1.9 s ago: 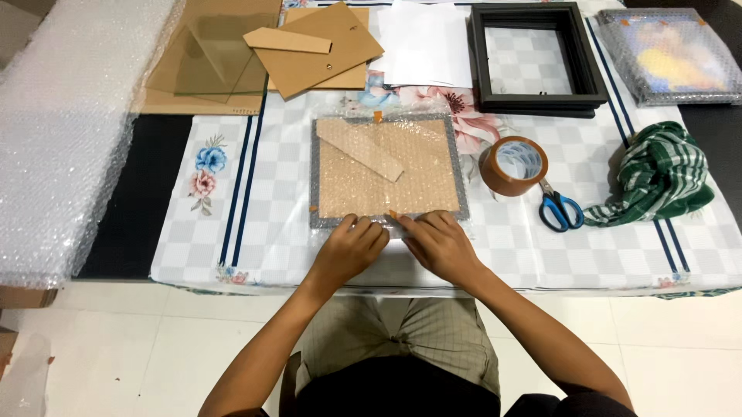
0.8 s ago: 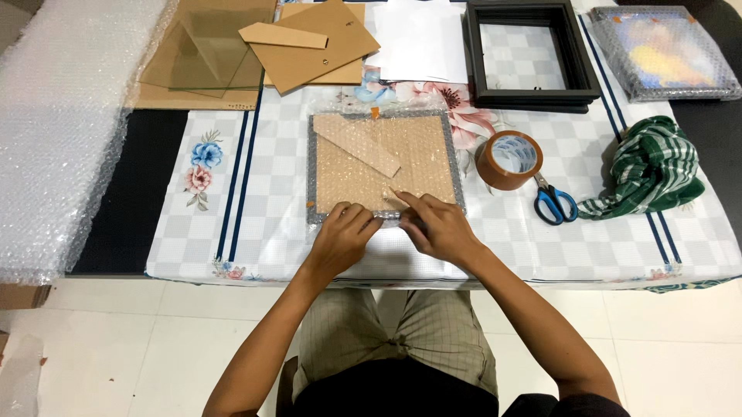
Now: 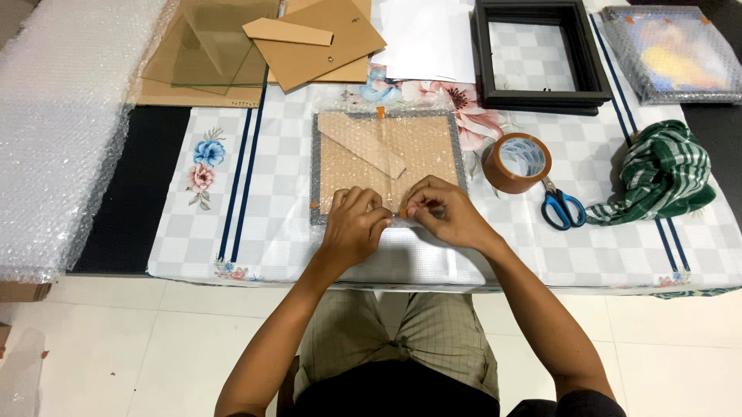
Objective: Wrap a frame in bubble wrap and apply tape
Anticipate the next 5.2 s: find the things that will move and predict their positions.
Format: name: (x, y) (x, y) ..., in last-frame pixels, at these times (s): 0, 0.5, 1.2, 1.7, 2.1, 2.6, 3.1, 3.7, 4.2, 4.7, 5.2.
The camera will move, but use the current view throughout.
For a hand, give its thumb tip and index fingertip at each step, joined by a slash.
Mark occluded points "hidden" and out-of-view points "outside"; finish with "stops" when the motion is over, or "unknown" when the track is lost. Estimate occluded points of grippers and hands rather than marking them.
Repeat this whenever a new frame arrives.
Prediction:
left hand: (391, 220)/(387, 220) (388, 216)/(388, 212) (388, 213)/(388, 213) (386, 219)/(385, 220) (385, 221)/(389, 211) (385, 197)/(381, 199) (370, 172)/(366, 142) (344, 155)/(331, 125) (325, 216)/(322, 203) (392, 230)/(378, 216) (345, 120)/(316, 97)
right hand: (412, 214)/(407, 212) (396, 220)/(400, 215) (393, 214)/(400, 213) (394, 210)/(400, 196) (405, 202)/(407, 201) (412, 207)/(392, 199) (409, 166)/(422, 135) (420, 145)/(440, 112) (411, 139)/(435, 125) (404, 144)/(418, 117) (450, 122)/(485, 95)

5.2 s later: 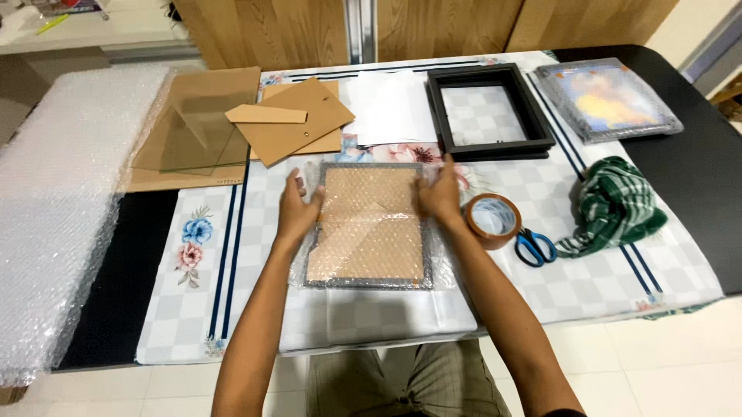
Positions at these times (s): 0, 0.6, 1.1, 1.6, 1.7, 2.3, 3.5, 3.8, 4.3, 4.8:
roll of brown packing tape: (492, 220) (492, 220) (492, 220) (492, 220) (492, 220) (492, 220) (493, 221) (490, 205) (485, 198) (457, 176)
left hand: (324, 190)/(296, 171) (314, 167)/(316, 163) (316, 172)/(314, 158) (311, 191)/(292, 171) (310, 218)/(288, 205) (298, 288)/(296, 281) (456, 248)/(454, 234) (480, 241)/(475, 192) (470, 191)/(474, 170) (443, 187)/(445, 183)
right hand: (418, 180)/(446, 154) (430, 167)/(438, 150) (417, 166)/(410, 147) (412, 191)/(407, 162) (417, 209)/(418, 180) (443, 269)/(448, 260) (484, 246)/(483, 231) (497, 206)/(495, 198) (490, 180)/(488, 197) (475, 146)/(471, 143)

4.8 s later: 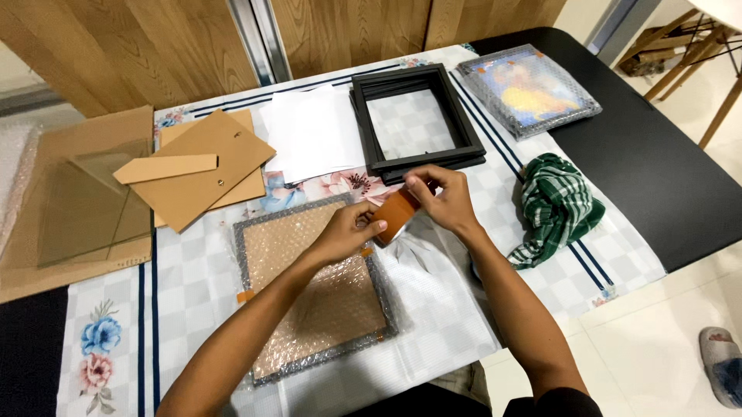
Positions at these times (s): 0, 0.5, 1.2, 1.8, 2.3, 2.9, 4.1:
roll of brown packing tape: (395, 214) (325, 208) (329, 247) (307, 232) (296, 236) stops
left hand: (383, 225)/(384, 219) (332, 231)/(325, 224) (319, 269)/(315, 247) (333, 261)/(312, 263) (324, 262)/(302, 267) (321, 264)/(303, 272) (325, 261)/(304, 266)
right hand: (408, 177)/(403, 175) (336, 241)/(334, 190) (349, 220)/(332, 226) (323, 253)/(333, 245) (322, 252)/(327, 247) (321, 255)/(325, 259) (335, 242)/(337, 244)

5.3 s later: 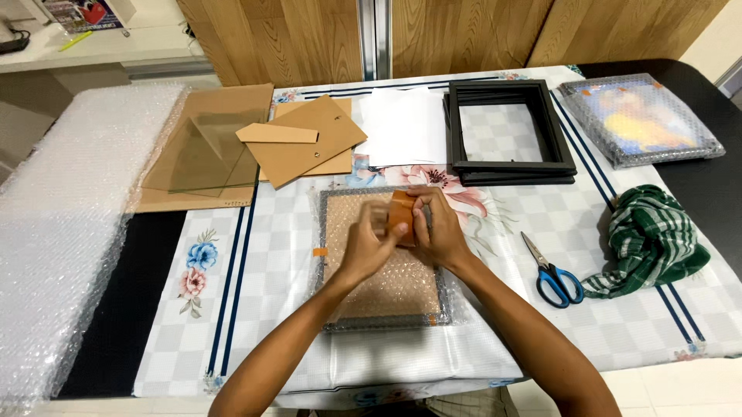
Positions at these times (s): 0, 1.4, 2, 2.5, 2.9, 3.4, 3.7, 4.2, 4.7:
roll of brown packing tape: (401, 218) (432, 219) (496, 241) (501, 244) (496, 243) (499, 248) stops
blue-handled scissors: (551, 275) (551, 275) (551, 275) (551, 275) (542, 271) (563, 251) (548, 245) stops
left hand: (407, 224)/(389, 207) (435, 199)/(434, 200) (506, 218)/(502, 220) (507, 218)/(504, 221) (501, 218)/(498, 220) (495, 234)/(499, 223) stops
right hand: (417, 207)/(418, 211) (438, 204)/(437, 199) (512, 223)/(513, 221) (524, 222)/(534, 205) (559, 292)/(565, 284) (581, 278)/(576, 246) (567, 263)/(559, 237) (564, 263)/(557, 243) (563, 263)/(556, 237)

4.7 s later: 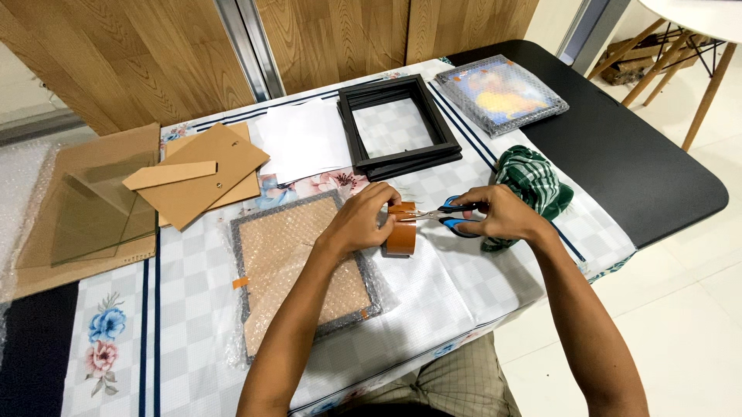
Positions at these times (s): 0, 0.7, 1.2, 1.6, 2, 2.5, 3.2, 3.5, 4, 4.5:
roll of brown packing tape: (401, 229) (399, 231) (398, 232) (398, 232) (398, 233) (400, 231) (400, 229) (410, 208) (412, 218) (412, 218)
blue-handled scissors: (445, 213) (441, 209) (438, 213) (436, 213) (443, 210) (453, 215) (426, 212) (395, 203) (421, 220) (418, 209)
short strip of brown tape: hidden hidden hidden hidden (402, 203) (400, 193) (368, 220) (332, 225) (373, 224) (392, 233)
left hand: (393, 220)/(395, 207) (390, 222)/(397, 207) (388, 224)/(397, 209) (388, 224)/(397, 208) (391, 224)/(401, 199) (392, 221)/(395, 192) (373, 255)/(361, 223) (323, 236)/(326, 231) (365, 230)/(368, 227) (380, 240)/(388, 238)
right hand: (455, 227)/(445, 205) (452, 220)/(439, 201) (447, 223)/(436, 209) (447, 225)/(438, 213) (454, 224)/(447, 208) (461, 228)/(466, 220) (398, 234)/(410, 234) (398, 228)/(411, 223) (417, 235)/(422, 220) (414, 224)/(426, 215)

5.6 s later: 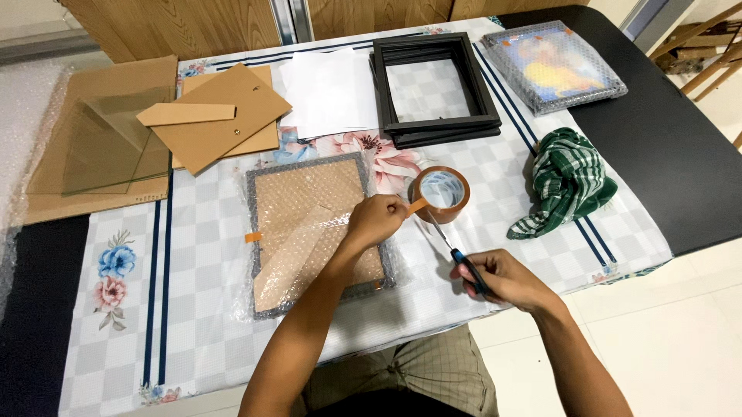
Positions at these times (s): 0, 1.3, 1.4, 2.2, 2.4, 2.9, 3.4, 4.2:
bubble-wrapped picture frame with brown backing: (317, 232) (317, 232) (317, 232) (317, 232) (317, 232) (317, 232) (317, 232) (282, 241)
blue-handled scissors: (454, 253) (438, 236) (438, 235) (439, 242) (437, 241) (419, 240) (419, 242) (419, 246)
short strip of brown tape: (415, 206) (410, 210) (411, 209) (404, 205) (401, 205) (386, 222) (378, 215) (308, 291)
left hand: (404, 209)/(408, 214) (397, 216)/(405, 217) (399, 216)/(405, 217) (394, 209)/(404, 212) (390, 215)/(397, 211) (376, 236)/(382, 232) (341, 242)/(346, 224) (270, 192)/(250, 165)
right hand: (455, 267)/(466, 285) (433, 246)/(440, 263) (434, 246)/(441, 263) (447, 260)/(463, 268) (446, 255)/(455, 248) (434, 240)/(443, 236) (378, 215)/(378, 213) (323, 331)/(317, 287)

